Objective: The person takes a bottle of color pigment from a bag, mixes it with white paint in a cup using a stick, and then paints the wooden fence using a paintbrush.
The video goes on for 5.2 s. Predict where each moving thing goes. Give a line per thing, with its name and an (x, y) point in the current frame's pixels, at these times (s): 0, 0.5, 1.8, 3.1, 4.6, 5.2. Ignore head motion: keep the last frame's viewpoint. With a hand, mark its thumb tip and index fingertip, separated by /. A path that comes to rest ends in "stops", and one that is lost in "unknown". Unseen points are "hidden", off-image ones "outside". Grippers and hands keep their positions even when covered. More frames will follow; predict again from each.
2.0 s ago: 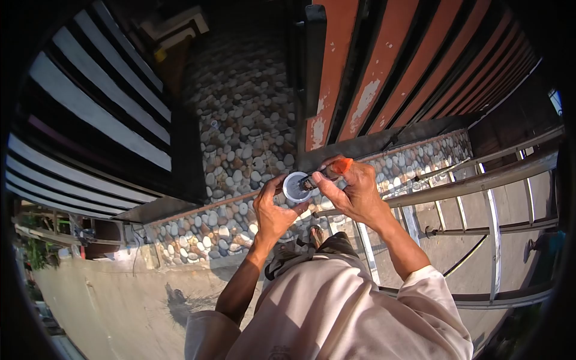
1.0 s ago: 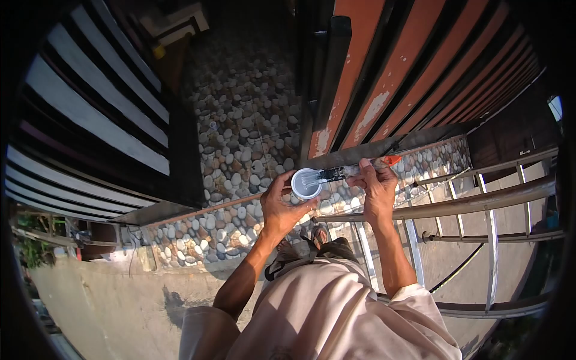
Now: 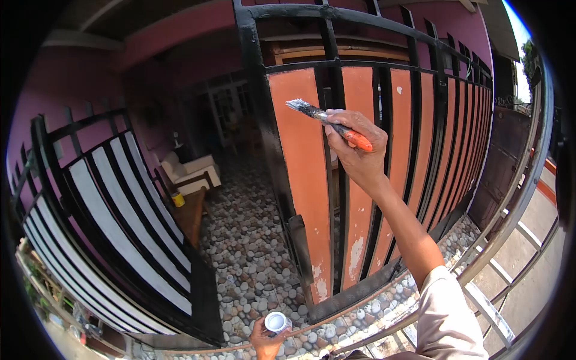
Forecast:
paintbrush with orange-tipped handle: (328, 121) (320, 136) (317, 99) (307, 121) (303, 112) (315, 135)
right hand: (330, 128)/(330, 117) (322, 144)/(322, 132) (318, 98)/(320, 94) (306, 124)/(309, 120) (303, 120)/(302, 110) (315, 143)/(311, 133)

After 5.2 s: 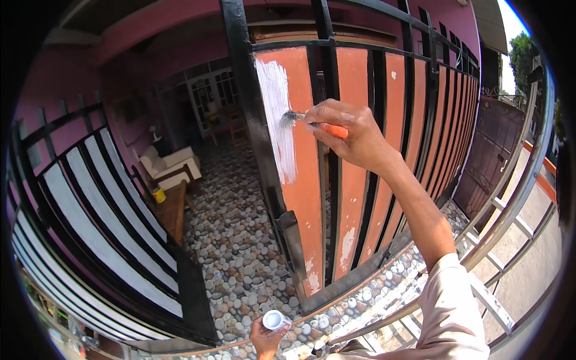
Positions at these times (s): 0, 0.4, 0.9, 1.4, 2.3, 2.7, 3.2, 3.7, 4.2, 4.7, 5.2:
paintbrush with orange-tipped handle: (311, 121) (316, 170) (327, 73) (339, 167) (300, 89) (300, 90) (295, 85) (310, 97) (319, 93) (311, 77) (310, 77)
right hand: (311, 130)/(307, 119) (324, 178)/(317, 171) (326, 91)/(321, 78) (341, 168)/(341, 161) (303, 110)/(298, 94) (303, 108)/(299, 94) (303, 102)/(298, 89) (314, 111)/(308, 97) (318, 104)/(314, 90) (315, 92)/(310, 75) (311, 88)/(307, 76)

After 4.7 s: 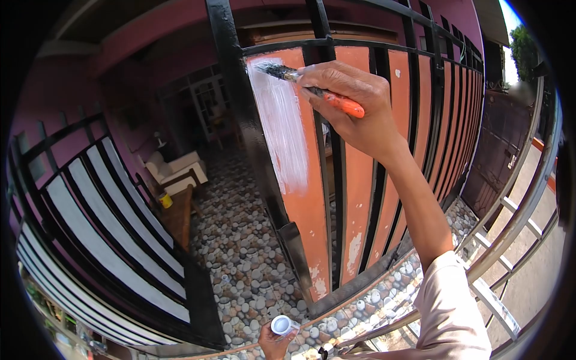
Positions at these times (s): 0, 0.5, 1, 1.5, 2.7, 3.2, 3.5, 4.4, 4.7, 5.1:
paintbrush with orange-tipped handle: (304, 82) (304, 81) (303, 82) (328, 72) (310, 77) (329, 72) (359, 69) (350, 124) (346, 68) (341, 164)
right hand: (310, 98)/(303, 80) (306, 94)/(300, 81) (306, 92)/(302, 78) (330, 83)/(329, 70) (308, 88)/(309, 74) (330, 81)/(331, 67) (353, 70)/(357, 63) (351, 118)/(354, 120) (341, 67)/(346, 69) (343, 165)/(344, 162)

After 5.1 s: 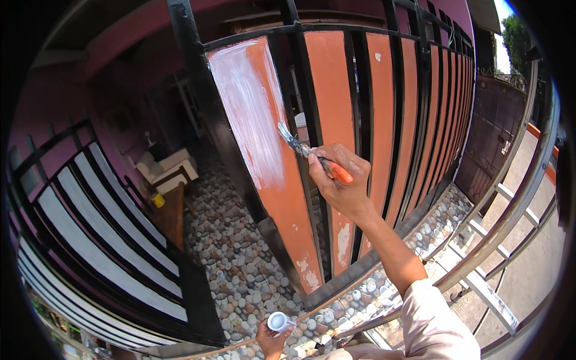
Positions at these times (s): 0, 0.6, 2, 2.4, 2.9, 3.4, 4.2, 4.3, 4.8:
paintbrush with orange-tipped handle: (311, 156) (310, 142) (321, 196) (293, 93) (306, 85) (298, 100) (283, 128) (298, 140) (293, 295)
small white paint cup: (278, 322) (280, 322) (282, 320) (280, 317) (278, 317) (274, 316) (274, 321) (274, 319) (281, 310)
left hand: (290, 328)/(275, 319) (291, 328)/(276, 317) (295, 324)/(278, 316) (293, 323)/(277, 314) (289, 323)/(274, 313) (289, 323)/(271, 313) (287, 326)/(268, 316) (287, 324)/(267, 313) (291, 316)/(268, 302)
right hand: (313, 156)/(315, 153) (310, 146)/(313, 141) (321, 194)/(324, 192) (292, 102)/(291, 89) (306, 98)/(303, 83) (302, 112)/(298, 96) (283, 141)/(281, 129) (295, 147)/(298, 134) (290, 295)/(294, 290)

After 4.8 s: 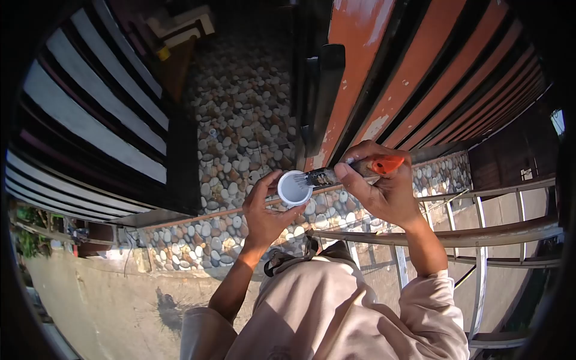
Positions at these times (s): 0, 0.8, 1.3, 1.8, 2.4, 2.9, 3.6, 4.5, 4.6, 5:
paintbrush with orange-tipped handle: (342, 173) (335, 182) (370, 165) (407, 95) (395, 86) hidden hidden hidden hidden hidden
small white paint cup: (294, 189) (294, 192) (307, 181) (291, 172) (274, 162) (271, 161) (268, 158) (272, 154) stops
left hand: (304, 202)/(280, 172) (302, 207)/(281, 177) (320, 195)/(298, 167) (305, 186)/(285, 159) (286, 178)/(269, 150) (282, 176)/(265, 148) (280, 172)/(261, 146) (283, 168)/(265, 143) stops
right hand: (338, 170)/(346, 165) (332, 176)/(340, 183) (384, 160)/(383, 161) (401, 100)/(411, 96) (387, 88)/(398, 84) unknown

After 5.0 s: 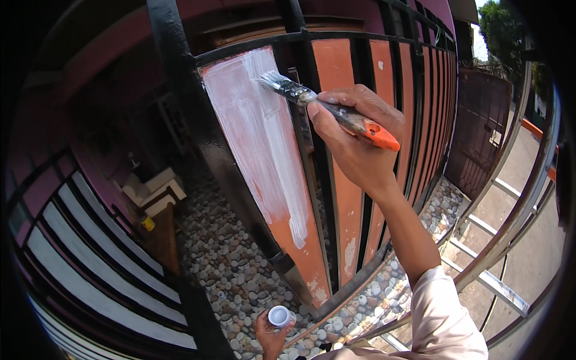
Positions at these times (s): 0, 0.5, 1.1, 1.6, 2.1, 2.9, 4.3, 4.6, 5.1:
paintbrush with orange-tipped handle: (320, 104) (329, 152) (333, 157) (338, 245) (343, 180) (340, 254) (328, 122) (335, 233) (319, 218)
small white paint cup: (279, 317) (281, 318) (282, 321) (283, 325) (282, 325) (286, 326) (282, 327) stops
left hand: (292, 323)/(271, 311) (294, 324)/(271, 311) (296, 328)/(273, 315) (297, 331)/(274, 318) (297, 332)/(274, 319) (300, 332)/(277, 319) (296, 334)/(273, 321) stops
right hand: (316, 108)/(321, 98) (326, 156)/(332, 147) (329, 159)/(334, 151) (336, 248)/(340, 243) (342, 187)/(346, 177) (340, 258)/(339, 252) (323, 126)/(332, 113) (333, 240)/(337, 232) (313, 220)/(317, 213)

